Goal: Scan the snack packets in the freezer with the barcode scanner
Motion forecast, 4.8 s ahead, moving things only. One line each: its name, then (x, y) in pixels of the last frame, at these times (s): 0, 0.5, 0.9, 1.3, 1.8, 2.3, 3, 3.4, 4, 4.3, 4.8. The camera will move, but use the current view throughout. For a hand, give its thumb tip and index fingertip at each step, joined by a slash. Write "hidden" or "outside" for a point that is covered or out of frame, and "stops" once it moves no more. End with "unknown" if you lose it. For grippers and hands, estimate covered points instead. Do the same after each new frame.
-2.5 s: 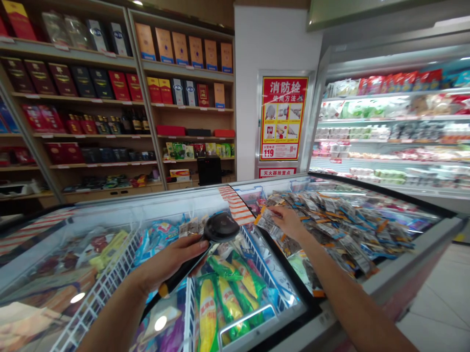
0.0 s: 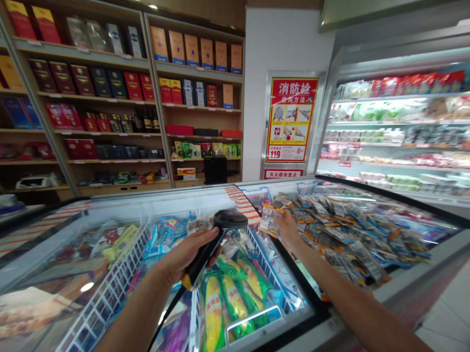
black and yellow barcode scanner: (214, 240) (214, 239) (219, 242) (223, 243) (229, 242) (236, 247) (219, 235) (229, 222) (219, 233) (210, 231) (176, 229)
clear snack packet with orange edges: (270, 220) (268, 219) (270, 215) (269, 215) (269, 215) (273, 215) (263, 218) (267, 210) (269, 211) (269, 216) (252, 219)
left hand: (220, 229)/(220, 244) (219, 228)/(221, 244) (221, 227)/(229, 241) (226, 229)/(235, 241) (226, 226)/(239, 237) (232, 230)/(248, 241) (222, 225)/(230, 236) (231, 213)/(235, 227) (224, 227)/(223, 240) (217, 226)/(215, 241) (183, 215)/(183, 233)
right hand: (273, 216)/(276, 213) (267, 222)/(269, 217) (269, 220)/(271, 214) (268, 221)/(269, 216) (267, 219)/(265, 220) (266, 221)/(264, 222) (265, 221)/(265, 218) (272, 212)/(270, 210) (273, 214)/(269, 207) (274, 217)/(268, 210) (261, 215)/(257, 214)

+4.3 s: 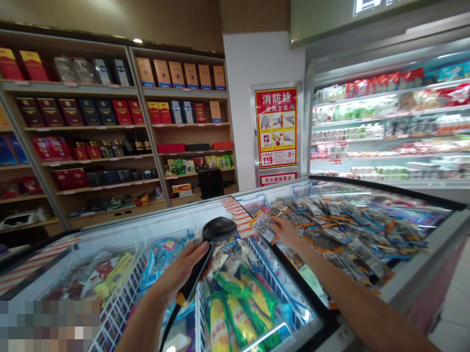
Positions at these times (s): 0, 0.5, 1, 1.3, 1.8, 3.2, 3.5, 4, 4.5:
black and yellow barcode scanner: (205, 251) (169, 253) (171, 252) (176, 251) (199, 252) (216, 252) (213, 252) (178, 250) (175, 256)
clear snack packet with orange edges: (264, 226) (248, 231) (228, 235) (213, 238) (219, 240) hidden hidden hidden hidden
clear snack packet with orange edges: hidden hidden hidden hidden (279, 214) (263, 219) (263, 220) hidden hidden
left hand: (212, 244)/(211, 260) (176, 238)/(178, 257) (178, 238)/(181, 255) (181, 238)/(185, 251) (204, 240)/(207, 256) (218, 241)/(226, 252) (215, 240)/(220, 251) (184, 235)/(191, 245) (183, 239)/(185, 259)
right hand: (271, 225)/(265, 219) (259, 225)/(255, 224) unknown

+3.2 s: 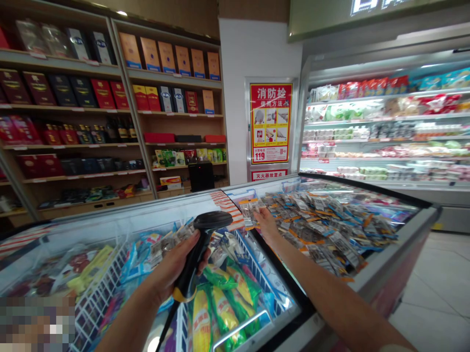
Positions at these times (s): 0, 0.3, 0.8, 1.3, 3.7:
black and yellow barcode scanner: (199, 244) (195, 245) (158, 243) (154, 249) (182, 252)
left hand: (201, 233)/(209, 245) (198, 232)/(204, 244) (165, 227)/(173, 237) (164, 232)/(166, 252) (192, 240)/(191, 258)

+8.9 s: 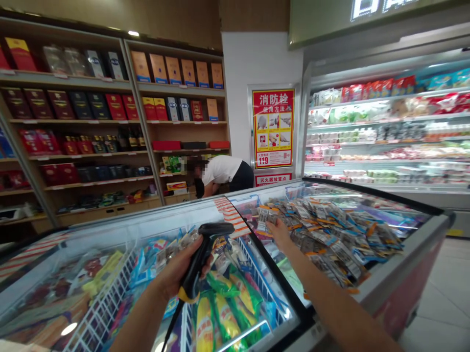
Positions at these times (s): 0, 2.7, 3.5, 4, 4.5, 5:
black and yellow barcode scanner: (203, 252) (147, 280) (180, 273) (198, 270) (196, 262) (196, 273)
clear snack packet with orange edges: (267, 221) (223, 232) hidden hidden hidden hidden
left hand: (204, 238)/(210, 252) (156, 264)/(158, 284) unknown
right hand: (266, 222)/(266, 218) (227, 234)/(226, 225) (269, 235)/(263, 229) (297, 276)/(290, 255) (278, 228)/(277, 226) (285, 219)/(291, 215)

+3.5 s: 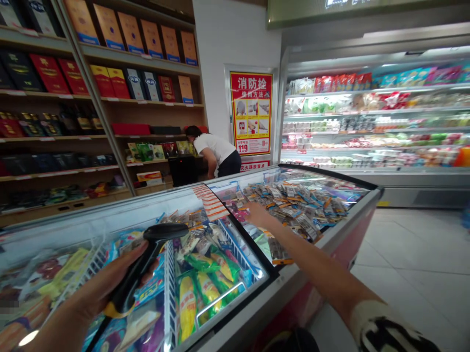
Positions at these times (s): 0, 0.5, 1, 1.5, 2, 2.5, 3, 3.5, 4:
black and yellow barcode scanner: (156, 256) (175, 250) (173, 244) (174, 254) (167, 252) (161, 250) stops
clear snack packet with orange edges: hidden hidden hidden (261, 200) (252, 203) (235, 204) (230, 213) (224, 222) (230, 211)
right hand: (245, 215)/(240, 211) (268, 246)/(263, 231) (254, 209)/(254, 208) (260, 201)/(266, 197) (255, 198)/(259, 197) (232, 204)/(232, 199) (227, 208)/(226, 208) (230, 225)/(227, 206) (229, 210)/(230, 211)

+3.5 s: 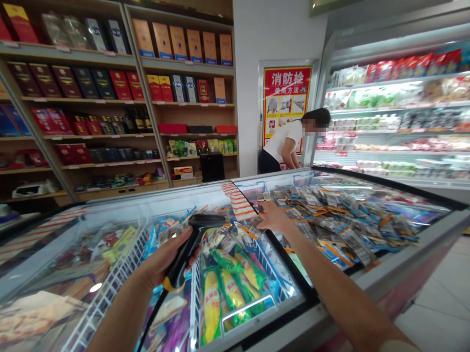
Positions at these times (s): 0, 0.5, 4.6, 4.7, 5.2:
clear snack packet with orange edges: (252, 223) (259, 213) hidden hidden hidden
right hand: (259, 227)/(256, 207) (258, 211)/(259, 212) unknown

